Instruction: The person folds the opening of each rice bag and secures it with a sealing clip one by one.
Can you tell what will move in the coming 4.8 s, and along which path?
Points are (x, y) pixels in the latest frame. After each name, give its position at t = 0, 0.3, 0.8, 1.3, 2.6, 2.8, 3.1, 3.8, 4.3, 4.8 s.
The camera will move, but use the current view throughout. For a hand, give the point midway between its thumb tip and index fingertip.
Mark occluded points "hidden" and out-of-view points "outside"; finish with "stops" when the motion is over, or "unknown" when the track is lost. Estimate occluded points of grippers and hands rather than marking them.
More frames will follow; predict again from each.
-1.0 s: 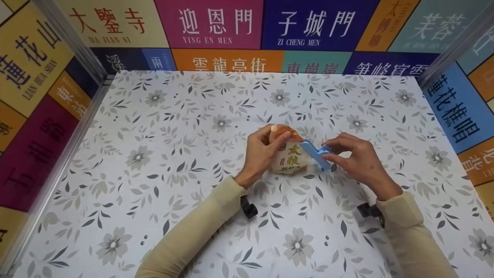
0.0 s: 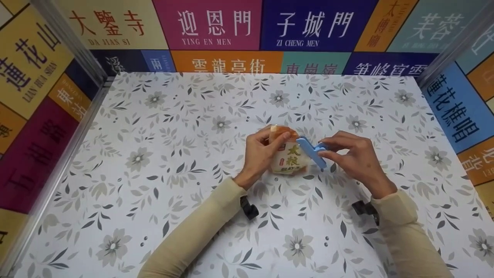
blue sealing clip: (313, 153) (312, 151) (312, 151) (312, 151) (308, 148) (308, 148) stops
left hand: (295, 130) (295, 130) (294, 130) (294, 130) (293, 133) (294, 133) (292, 131) (290, 138) stops

